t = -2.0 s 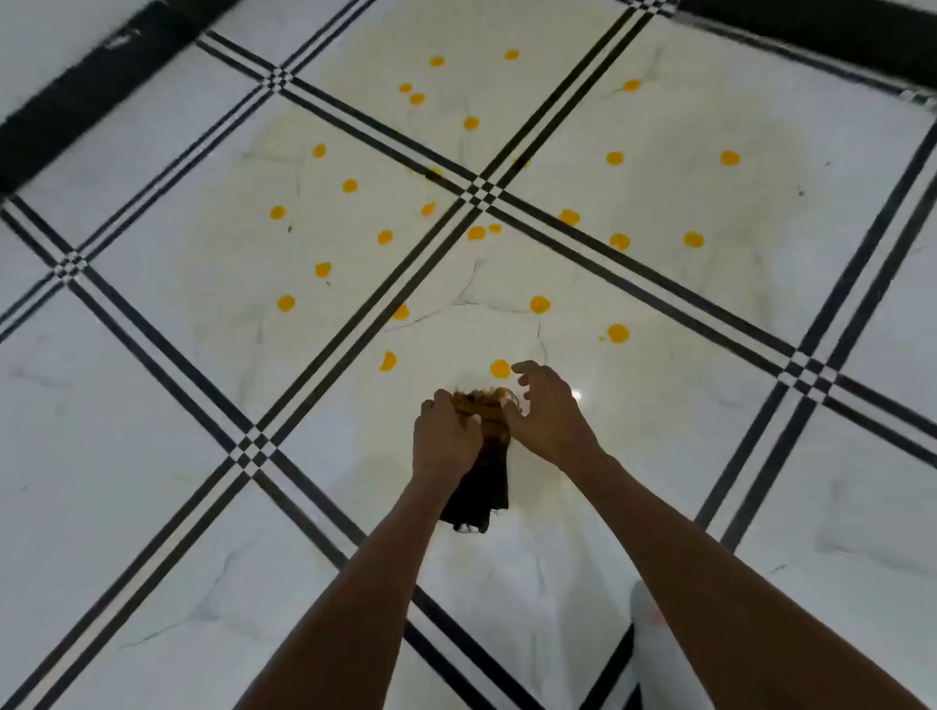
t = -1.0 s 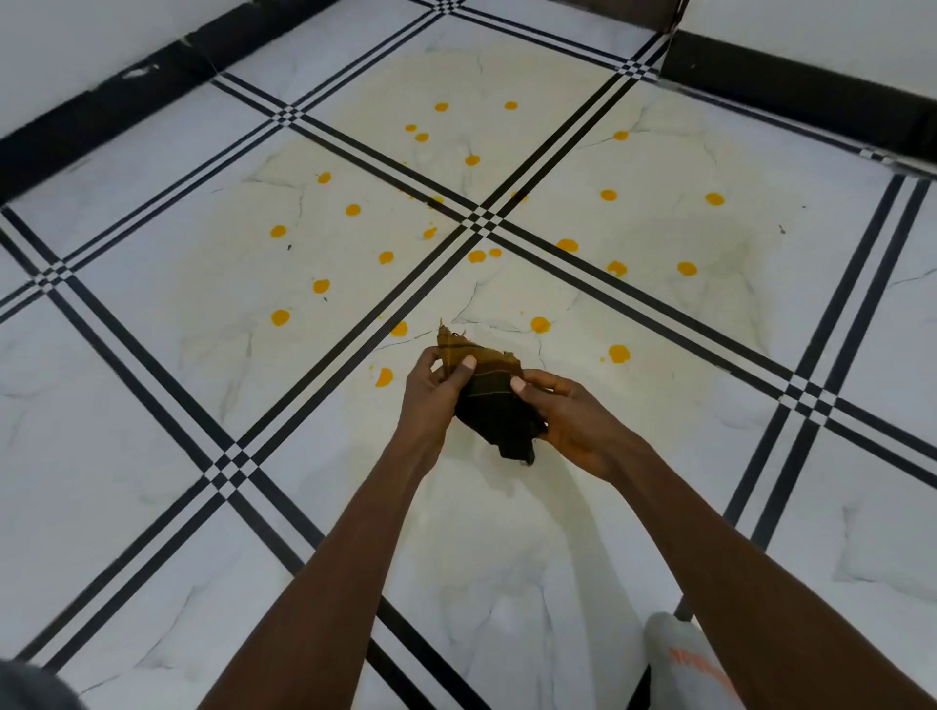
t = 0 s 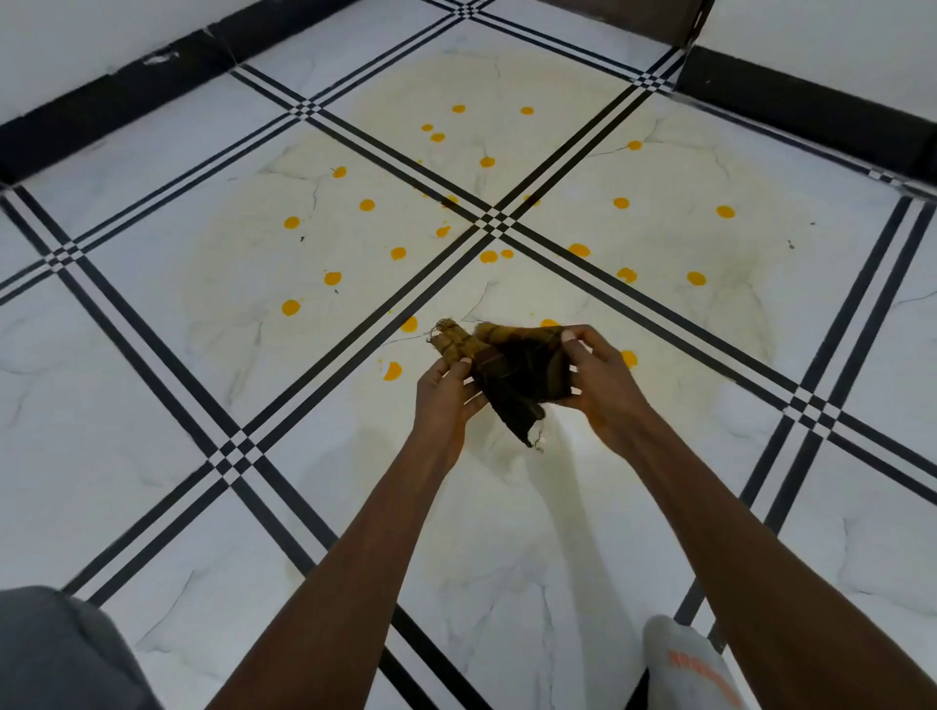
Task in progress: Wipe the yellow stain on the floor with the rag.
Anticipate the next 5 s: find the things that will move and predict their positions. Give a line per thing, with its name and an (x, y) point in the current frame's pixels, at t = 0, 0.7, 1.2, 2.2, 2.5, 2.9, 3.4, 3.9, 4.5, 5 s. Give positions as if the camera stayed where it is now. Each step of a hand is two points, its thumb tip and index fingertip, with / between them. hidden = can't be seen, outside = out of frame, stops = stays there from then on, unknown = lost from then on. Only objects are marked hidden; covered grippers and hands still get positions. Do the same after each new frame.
yellow and black plaid rag: (507, 372) (546, 395) (545, 402) (481, 266) (483, 369) (421, 358) (442, 364) (480, 312) (627, 321) (647, 315)
left hand: (468, 362)/(478, 350) (446, 392)/(447, 386) (395, 406)/(398, 405) (355, 378)/(343, 348) (354, 380)/(336, 352) (354, 380)/(336, 352) (356, 379)/(338, 352) (357, 380)/(338, 353) (376, 351)/(361, 333) (496, 310)/(485, 290)
right hand: (565, 338)/(547, 343) (508, 415)/(511, 418) (508, 412)/(516, 380) (447, 267)/(457, 242) (460, 390)/(440, 353) (393, 375)/(376, 344) (415, 378)/(401, 343) (453, 317)/(454, 289) (596, 314)/(608, 291) (624, 305)/(630, 285)

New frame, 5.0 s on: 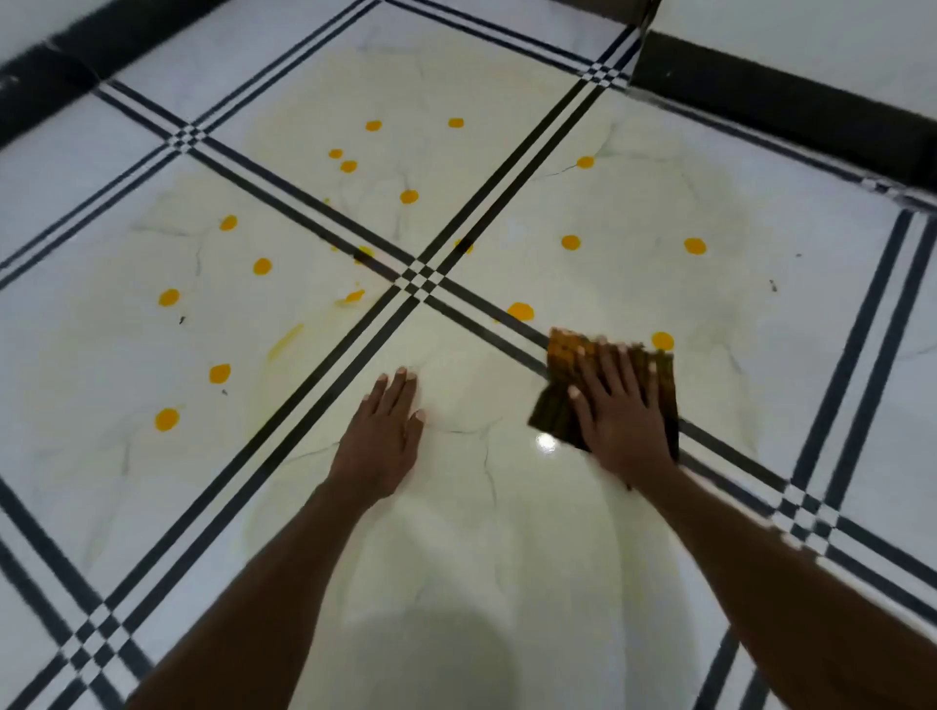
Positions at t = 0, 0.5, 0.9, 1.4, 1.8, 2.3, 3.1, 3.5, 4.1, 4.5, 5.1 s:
yellow and black plaid rag: (608, 397) (541, 333) (564, 329) (497, 400) (527, 315) (581, 397) (562, 288) (601, 340) (488, 250) (493, 274) (644, 334)
left hand: (417, 415)/(408, 376) (448, 363)/(438, 326) (413, 381)/(406, 345) (469, 353)/(453, 321) (487, 272)/(480, 278) (471, 348)/(466, 350) (458, 350)/(439, 314) (452, 347)/(426, 315) (452, 346)/(422, 315) (450, 349)/(419, 317) (475, 336)/(468, 299)
right hand: (579, 388)/(587, 355) (504, 330)/(508, 299) (525, 322)/(532, 286) (508, 367)/(503, 330) (559, 305)/(563, 297) (562, 371)/(582, 372) (536, 273)/(547, 247) (578, 339)/(581, 299) (452, 258)/(446, 223) (470, 274)/(479, 242) (615, 330)/(624, 294)

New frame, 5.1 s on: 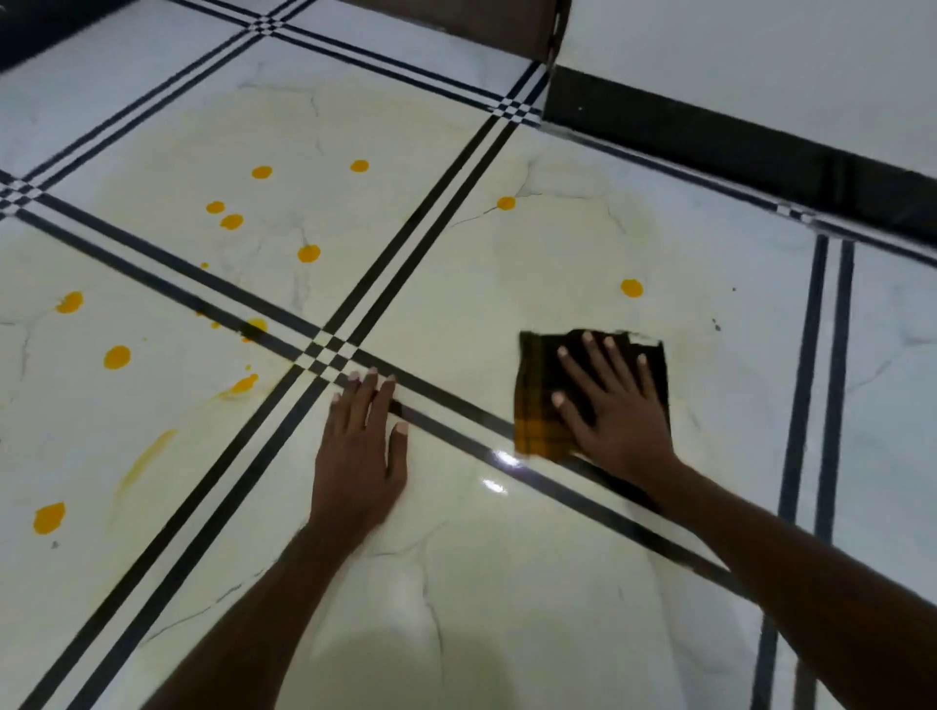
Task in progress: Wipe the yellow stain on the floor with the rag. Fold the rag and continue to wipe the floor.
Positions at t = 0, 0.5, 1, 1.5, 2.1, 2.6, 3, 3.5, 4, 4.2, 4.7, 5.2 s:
yellow and black plaid rag: (591, 398) (589, 261) (534, 207) (567, 232) (513, 307) (533, 322) (581, 245) (582, 242) (555, 274) (559, 281) (572, 275) (551, 257)
left hand: (398, 425)/(386, 379) (461, 328)/(456, 286) (458, 324)/(450, 280) (460, 322)/(450, 279) (459, 328)/(454, 286) (508, 289)/(497, 290) (569, 191)/(567, 184) (540, 204)/(517, 196) (573, 215)/(556, 219) (570, 224)/(567, 233) (603, 136)/(602, 139) (549, 73)/(545, 70)
right hand: (560, 398)/(564, 353) (567, 253)/(583, 227) (505, 195)/(520, 172) (541, 231)/(554, 203) (483, 308)/(487, 273) (595, 253)/(563, 260) (608, 253)/(567, 282) (611, 189)/(598, 197) (585, 200)/(553, 213) (578, 231)/(588, 221) (587, 326)/(622, 271) (567, 218)/(554, 215)

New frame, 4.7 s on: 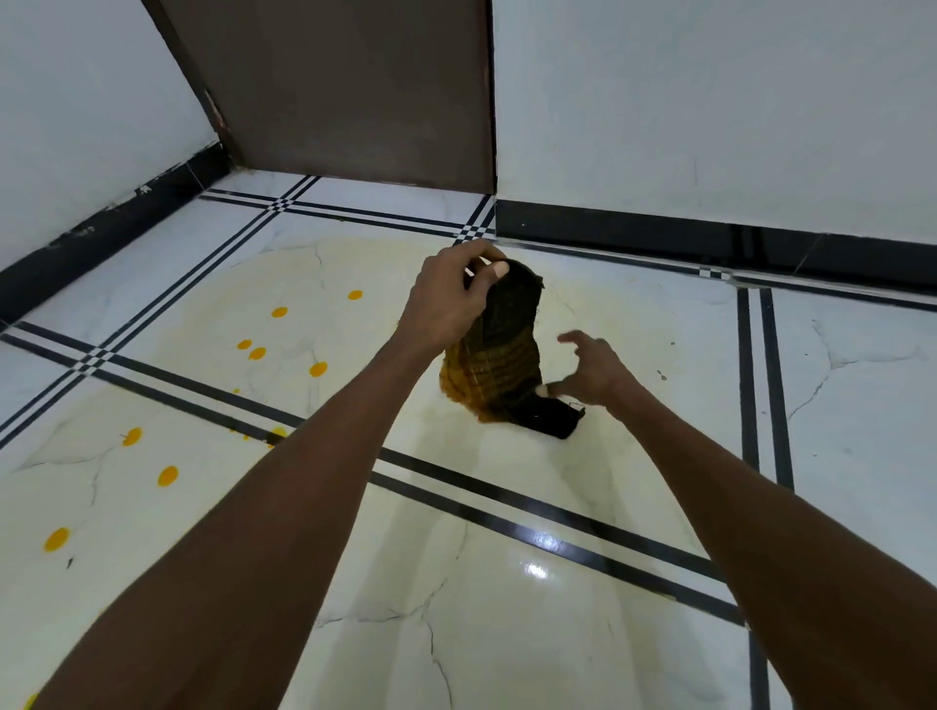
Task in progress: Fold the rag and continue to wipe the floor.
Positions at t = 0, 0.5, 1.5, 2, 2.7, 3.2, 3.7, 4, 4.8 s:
yellow and black plaid rag: (502, 356) (484, 345) (490, 363) (479, 349) (486, 353) (448, 13) hidden hidden hidden
left hand: (499, 262)/(503, 263) (453, 233)/(455, 229) (447, 317)/(461, 325) (452, 293)/(443, 290) (449, 327)/(441, 314) outside unknown
right hand: (534, 392)/(560, 344) (486, 318)/(485, 315) (516, 302)/(506, 312) (523, 318)/(524, 293) (532, 320)/(531, 310) outside unknown

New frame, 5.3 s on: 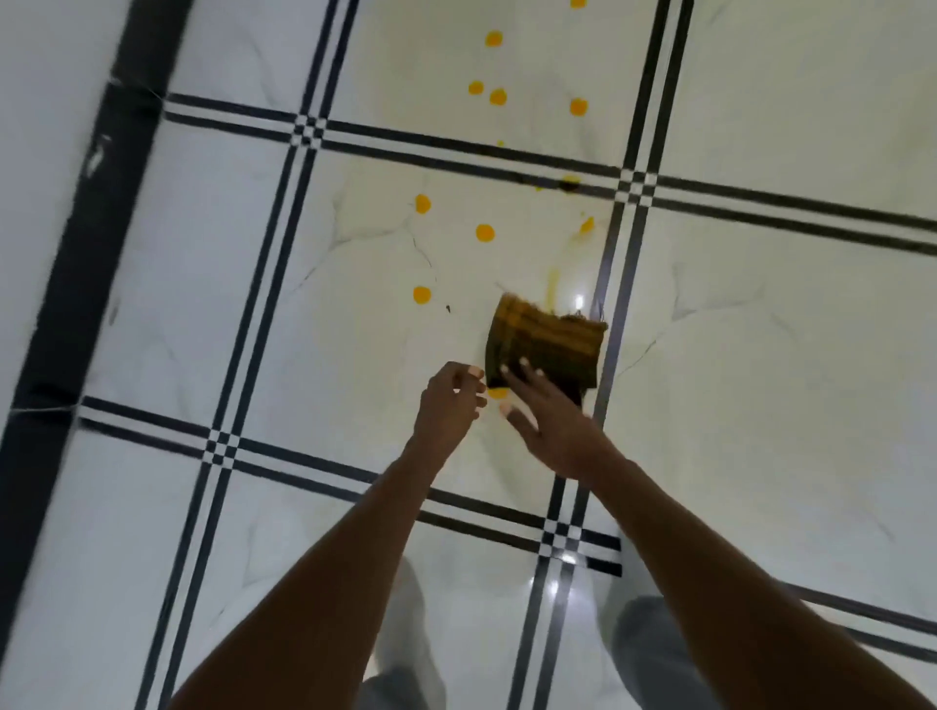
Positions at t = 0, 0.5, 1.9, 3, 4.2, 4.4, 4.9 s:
yellow and black plaid rag: (545, 348) (536, 377) (532, 274) (522, 266) (480, 309) (496, 198) (513, 249)
left hand: (473, 370)/(480, 376) (450, 353)/(449, 354) (375, 293)/(365, 272) (371, 290)/(361, 268) (341, 283)/(330, 258) stops
right hand: (505, 405)/(503, 370) (509, 377)/(517, 345) (491, 263)/(506, 231) (486, 268)/(483, 231) (463, 332)/(442, 299) (453, 201)/(467, 170) (479, 257)/(482, 221)

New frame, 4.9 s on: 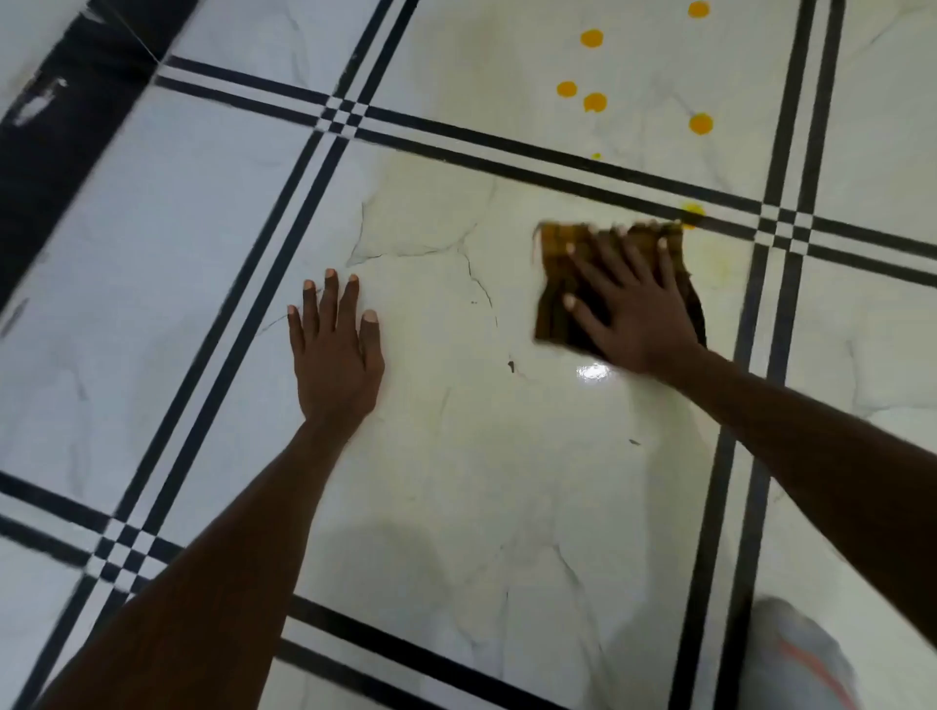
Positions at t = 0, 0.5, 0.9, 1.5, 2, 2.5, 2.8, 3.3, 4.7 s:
yellow and black plaid rag: (618, 290) (622, 375) (431, 458) (421, 479) (522, 340) (672, 256) (668, 347) (602, 306) (602, 216)
left hand: (364, 314)/(345, 279) (359, 315)/(345, 282) (347, 288)/(338, 276) (364, 294)/(349, 278) (376, 302)/(345, 279) (437, 271)/(401, 245) (493, 247)/(460, 206) (487, 241)/(461, 206) (587, 173)/(536, 142)
right hand: (568, 295)/(572, 248) (579, 398)/(568, 336) (381, 497)/(365, 442) (368, 520)/(353, 463) (470, 353)/(470, 302) (626, 252)/(642, 209) (639, 364)/(621, 310) (569, 322)/(546, 275) (620, 186)/(614, 145)

